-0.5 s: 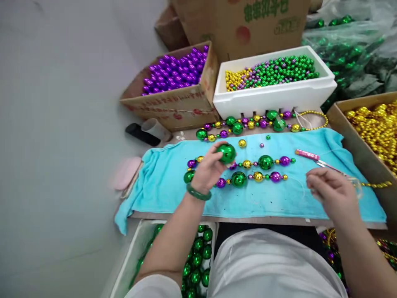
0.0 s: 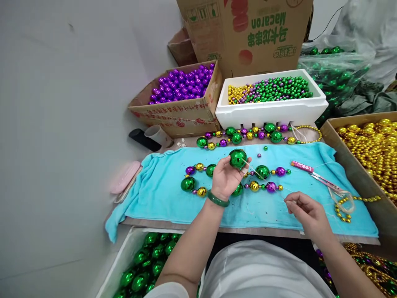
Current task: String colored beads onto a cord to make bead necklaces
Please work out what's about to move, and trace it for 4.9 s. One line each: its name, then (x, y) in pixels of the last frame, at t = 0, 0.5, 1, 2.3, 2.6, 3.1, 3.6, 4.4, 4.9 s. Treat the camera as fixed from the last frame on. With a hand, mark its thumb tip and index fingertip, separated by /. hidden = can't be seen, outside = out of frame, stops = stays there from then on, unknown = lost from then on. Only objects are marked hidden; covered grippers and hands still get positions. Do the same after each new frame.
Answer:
large green bead: (238, 159) (242, 165) (242, 167) (243, 172) (243, 171) (253, 171) (261, 173) (298, 182) (296, 180)
small purple bead: (259, 156) (259, 156) (259, 156) (259, 156) (259, 156) (259, 156) (259, 156) (266, 150) (271, 145)
long thin beading needle: (264, 180) (269, 181) (273, 183) (271, 187) (273, 188) (279, 189) (284, 191) (282, 162) (283, 162)
left hand: (231, 157)/(239, 156) (240, 173)/(239, 153) (240, 173)/(239, 155) (236, 175)/(243, 161) (239, 176)/(243, 160) (256, 180)/(245, 153) (266, 184)/(258, 163) (264, 154)/(264, 152) (270, 146)/(274, 143)
right hand: (288, 203)/(287, 206) (294, 204)/(292, 207) (305, 204)/(303, 205) (304, 205)/(303, 206) (305, 206)/(303, 207) (297, 201)/(294, 202) (296, 199)/(294, 202) (304, 191)/(303, 191) (307, 189)/(306, 190)

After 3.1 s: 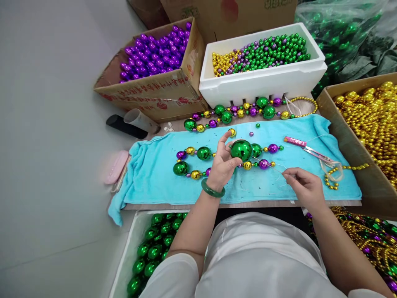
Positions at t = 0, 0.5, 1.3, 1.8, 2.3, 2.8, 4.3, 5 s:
large green bead: (241, 151) (249, 152) (289, 157) (288, 155) (286, 154) (286, 154) (281, 154) (281, 154)
small purple bead: (251, 133) (251, 133) (256, 126) (260, 121) (258, 121) (259, 123) hidden hidden
medium gold bead: (233, 132) (233, 132) hidden hidden hidden hidden (250, 119) (253, 118)
long thin beading needle: (269, 166) (274, 167) (272, 139) (274, 139) (271, 138) (270, 139) hidden (265, 140)
left hand: (242, 159)/(232, 132) (252, 162)/(245, 141) (254, 132)/(255, 130) (259, 123)/(263, 118) (255, 122)/(262, 117) (259, 124)/(264, 121) (244, 115)/(251, 117) (246, 116)/(254, 116)
right hand: (286, 176)/(283, 177) (286, 174)/(283, 176) (294, 165)/(293, 166) (297, 163)/(295, 165) (295, 162)/(294, 164) (295, 162)/(293, 164) (291, 162)/(289, 163) (292, 162)/(290, 164)

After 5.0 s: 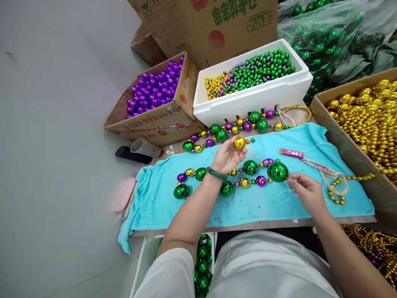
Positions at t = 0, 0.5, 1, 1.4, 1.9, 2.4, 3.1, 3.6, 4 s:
large green bead: (277, 171) (278, 171) (278, 171) (282, 167) (284, 165) (282, 167) (281, 167) (290, 184) (284, 188)
medium gold bead: (239, 143) (240, 143) (254, 148) (268, 150) (269, 146) (265, 150) (265, 150) (285, 170) (288, 176)
small green bead: (252, 140) (252, 140) (252, 140) (252, 139) (252, 139) (253, 137) (258, 141) (285, 162) hidden
long thin beading needle: (259, 158) (260, 158) hidden hidden hidden hidden hidden (288, 152) (297, 146)
left hand: (236, 139)/(243, 138) (237, 137)/(243, 138) (252, 147)/(255, 142) (256, 145)/(258, 143) (255, 142)/(255, 139) (252, 138)/(254, 133) (257, 140)/(257, 137) (290, 146)/(292, 148) (300, 131)/(304, 129)
right hand: (288, 180)/(287, 181) (290, 180)/(289, 181) (285, 178)/(285, 179) (288, 175)/(288, 176) (292, 174)/(292, 175) (291, 176)/(291, 177) (289, 176)/(289, 177) (300, 180)/(295, 171) (293, 164)/(293, 164)

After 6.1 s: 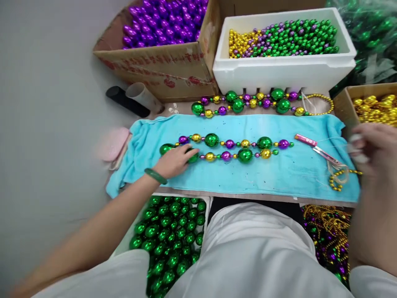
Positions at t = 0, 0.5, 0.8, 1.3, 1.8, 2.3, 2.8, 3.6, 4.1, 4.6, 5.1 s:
multicolored bead strand on cord: (212, 140) (227, 136) (221, 136) (217, 138) (209, 141) (206, 142) (215, 141) (209, 142) (250, 137) (266, 142) (225, 134)
large green bead: (245, 155) (257, 157) (249, 145) (243, 147) (234, 156) (231, 159) (238, 157) (250, 151) (276, 156) (289, 167) (228, 153)
small purple bead: (257, 155) hidden hidden hidden hidden hidden hidden (269, 153) (260, 161) (250, 161) (240, 162)
medium gold bead: (265, 153) (255, 154) (246, 154) (241, 158) hidden hidden hidden (279, 152) (267, 165) (259, 168) (248, 165)
small green bead: (275, 152) hidden hidden hidden hidden hidden hidden (292, 153) (275, 168) (268, 167) (255, 162)
long thin beading needle: hidden (350, 99) (323, 114) (301, 127) (289, 134) stops
left hand: (185, 162)/(197, 151) (285, 162)/(289, 160) (254, 165)/(253, 168) (261, 168)/(262, 168) (263, 174)/(265, 176) (262, 171)/(264, 173) (263, 168)/(266, 169) (168, 154)/(171, 149) (222, 135)/(222, 125) (254, 166)/(255, 158) (247, 160)/(242, 160)
right hand: (360, 123)/(356, 127) (350, 123)/(339, 131) outside (280, 154)/(275, 146) (267, 172)/(256, 160) (266, 171)/(262, 173) (287, 152)/(275, 157) (387, 132)/(378, 140) (313, 148)/(302, 157) (339, 133)/(324, 142) (346, 139)/(337, 127)

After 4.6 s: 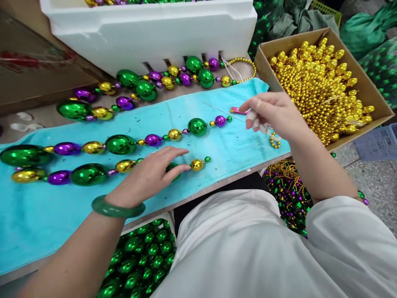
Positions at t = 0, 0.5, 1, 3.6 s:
multicolored bead strand on cord: (121, 145) (126, 141) (128, 138) (130, 135)
large green bead: (172, 171) (145, 164) (141, 165) (153, 160)
small purple bead: (179, 163) (165, 170) (149, 177) hidden
medium gold bead: (197, 165) (180, 169) (159, 173) (167, 170)
small green bead: (207, 159) (188, 160) (164, 161) (184, 160)
metal scissors: (265, 125) (265, 125) (266, 121) (231, 121)
left hand: (189, 165)/(190, 154) (187, 159)/(184, 160) (216, 153)/(216, 146) (238, 126)/(234, 126)
right hand: (248, 98)/(242, 113) (265, 103)/(255, 93) (273, 132)/(273, 135) (254, 111)/(244, 111)

